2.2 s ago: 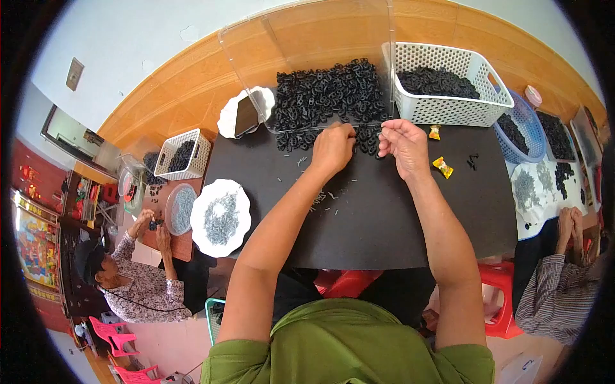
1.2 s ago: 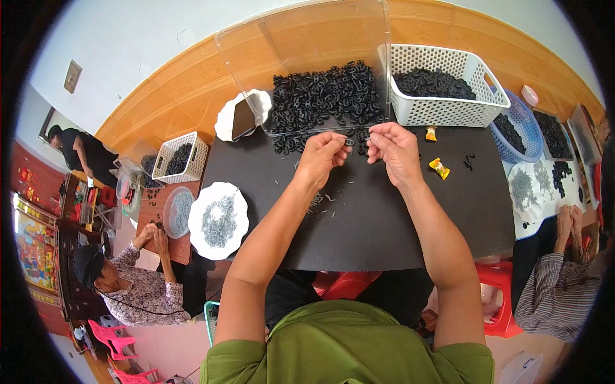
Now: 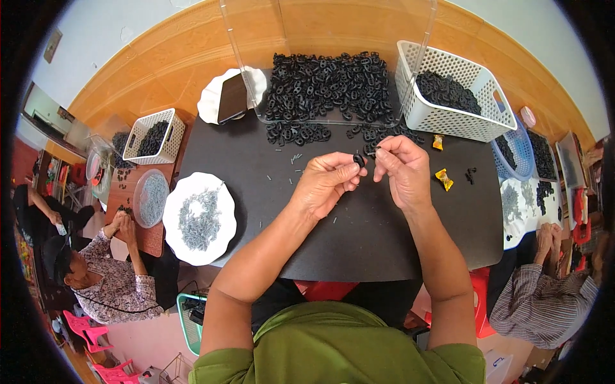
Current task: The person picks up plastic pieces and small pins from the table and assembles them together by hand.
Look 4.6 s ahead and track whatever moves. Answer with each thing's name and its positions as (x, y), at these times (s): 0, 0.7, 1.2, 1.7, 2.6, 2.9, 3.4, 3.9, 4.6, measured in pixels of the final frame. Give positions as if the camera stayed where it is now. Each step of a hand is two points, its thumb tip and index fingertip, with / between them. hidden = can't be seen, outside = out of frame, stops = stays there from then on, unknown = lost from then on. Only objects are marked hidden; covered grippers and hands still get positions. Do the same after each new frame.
black plastic piece: (358, 159) (362, 160) (364, 169) (359, 172) hidden hidden hidden hidden hidden
black plastic piece with pins: (376, 151) (368, 158) (366, 170) (361, 172) hidden hidden hidden hidden hidden
left hand: (355, 166)/(359, 162) (360, 167)/(360, 163) (361, 172)/(359, 175) (358, 178)/(353, 184) (327, 139)/(330, 143) (320, 134)/(324, 137) (324, 138)/(325, 140) (353, 160)/(358, 152) (344, 152)/(345, 149)
right hand: (379, 152)/(381, 151) (370, 159)/(374, 161) (370, 168)/(363, 159) (363, 178)/(359, 167) (439, 95)/(437, 89) (373, 141)/(371, 137) (361, 134)/(358, 129) (388, 139)/(386, 140) (383, 147)/(380, 143)

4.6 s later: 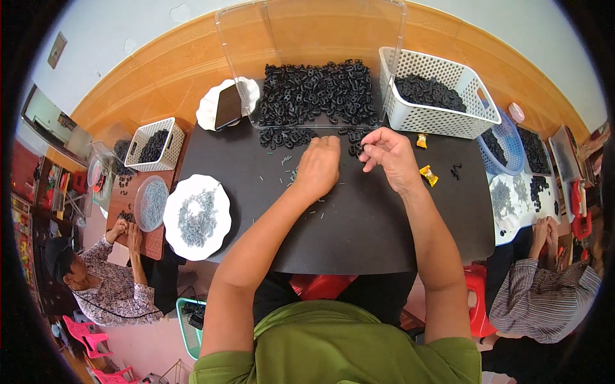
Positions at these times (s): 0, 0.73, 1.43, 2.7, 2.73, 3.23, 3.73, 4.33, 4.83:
black plastic piece with pins: hidden (350, 160) (341, 162) (398, 116) (398, 116) (350, 152) (350, 155) stops
left hand: (332, 154)/(332, 150) (335, 159)/(339, 165) (337, 165)/(337, 170) (361, 160)/(360, 152) (360, 159)/(359, 152) (329, 155)/(338, 145) stops
right hand: (366, 146)/(364, 142) (353, 159)/(349, 154) (345, 166)/(342, 161) (400, 119)/(398, 110) (399, 120)/(397, 111) (354, 156)/(348, 147) (353, 160)/(348, 150) stops

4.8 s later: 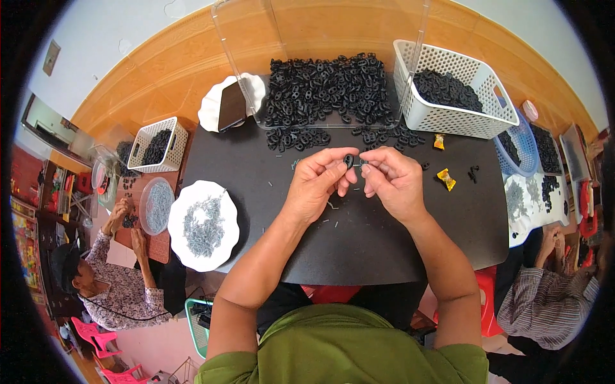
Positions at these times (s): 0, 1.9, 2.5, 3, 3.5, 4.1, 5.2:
left hand: (345, 163)/(354, 151) (343, 164)/(357, 155) (345, 165)/(356, 152) (347, 165)/(357, 154) (347, 166)/(356, 154) (349, 167)/(357, 159) (349, 166)/(352, 170)

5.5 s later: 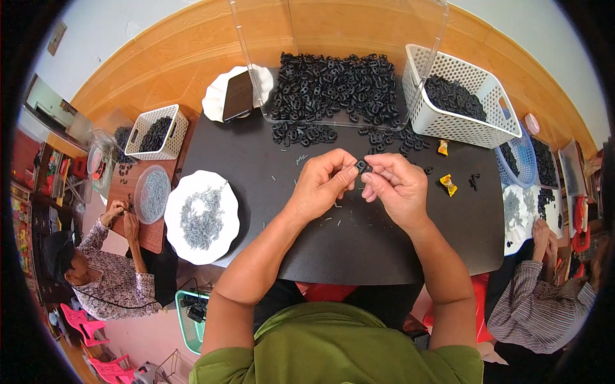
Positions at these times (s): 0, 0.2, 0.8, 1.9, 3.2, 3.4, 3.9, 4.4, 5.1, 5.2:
black plastic piece: (361, 166) (360, 170) (357, 177) (356, 196) hidden hidden hidden hidden hidden hidden
black plastic piece with pins: (366, 168) (363, 172) (359, 178) (358, 197) hidden hidden hidden hidden hidden hidden
left hand: (357, 168)/(356, 174) (353, 173)/(348, 179) (354, 179)/(343, 183) (354, 198)/(348, 202) (335, 152)/(330, 159) (333, 152)/(328, 156) (316, 140)/(313, 143) (282, 119)/(284, 125) (277, 112)/(281, 117) (280, 112)/(283, 118)
right hand: (366, 175)/(366, 162) (363, 180)/(360, 161) (356, 185)/(355, 172) (350, 209)/(356, 191) (411, 169)/(411, 162) (397, 173)/(398, 165) (379, 148)/(376, 145) (345, 121)/(348, 100) (318, 143)/(306, 128) (329, 148)/(318, 132)

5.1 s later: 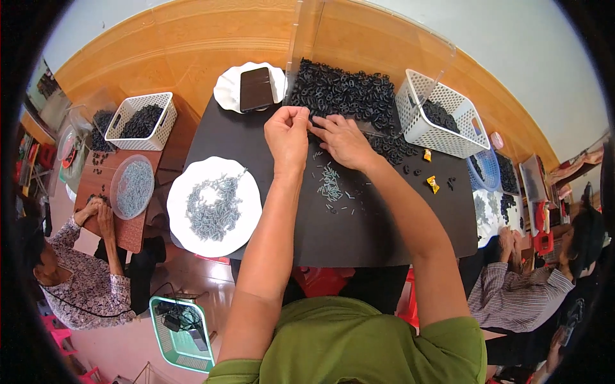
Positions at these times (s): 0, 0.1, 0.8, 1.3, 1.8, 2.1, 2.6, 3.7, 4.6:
left hand: (306, 110)/(307, 115) (308, 110)/(309, 116) (322, 115)/(322, 122) (322, 120)/(319, 126) (314, 171)/(311, 171) (291, 236)/(290, 232) (295, 235)/(290, 226) (353, 181)/(355, 178) (361, 176)/(358, 173)
right hand: (325, 144)/(316, 129) (334, 149)/(326, 135) (356, 133)/(353, 118) (391, 182)/(390, 161) (360, 172)/(365, 148) (364, 184)/(370, 158) (354, 160)/(355, 156) (377, 150)/(380, 140) (382, 157)/(378, 150)

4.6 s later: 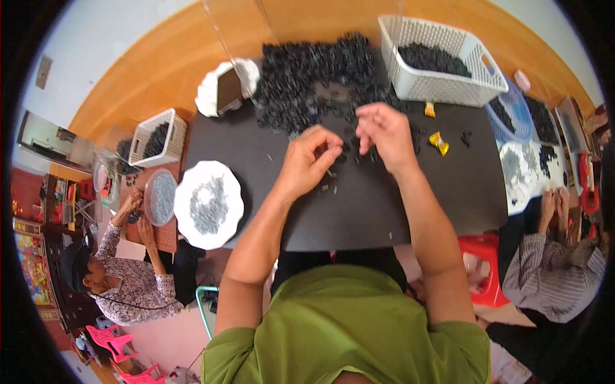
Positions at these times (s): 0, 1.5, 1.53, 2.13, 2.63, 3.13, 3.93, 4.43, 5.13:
black plastic piece with pins: hidden (356, 123) (354, 125) (348, 138) (347, 142) (361, 125) (360, 131) (355, 139) (352, 144)
black plastic piece: hidden hidden hidden hidden hidden hidden (335, 136) (342, 140) (347, 143)
left hand: (336, 150)/(334, 146) (350, 153)/(350, 149) (343, 145)/(344, 140) (342, 140)/(344, 142) (341, 141)/(343, 144) (329, 134)/(332, 132) (332, 138)/(335, 137) (340, 142)/(343, 135) (343, 147)/(346, 140)
right hand: (361, 122)/(356, 116) (361, 126)/(356, 120) (356, 128)/(351, 122) (353, 144)/(349, 133) (350, 147)/(349, 138) (361, 130)/(359, 119) (362, 137)/(359, 125) (358, 144)/(356, 134) (353, 150)/(350, 133)

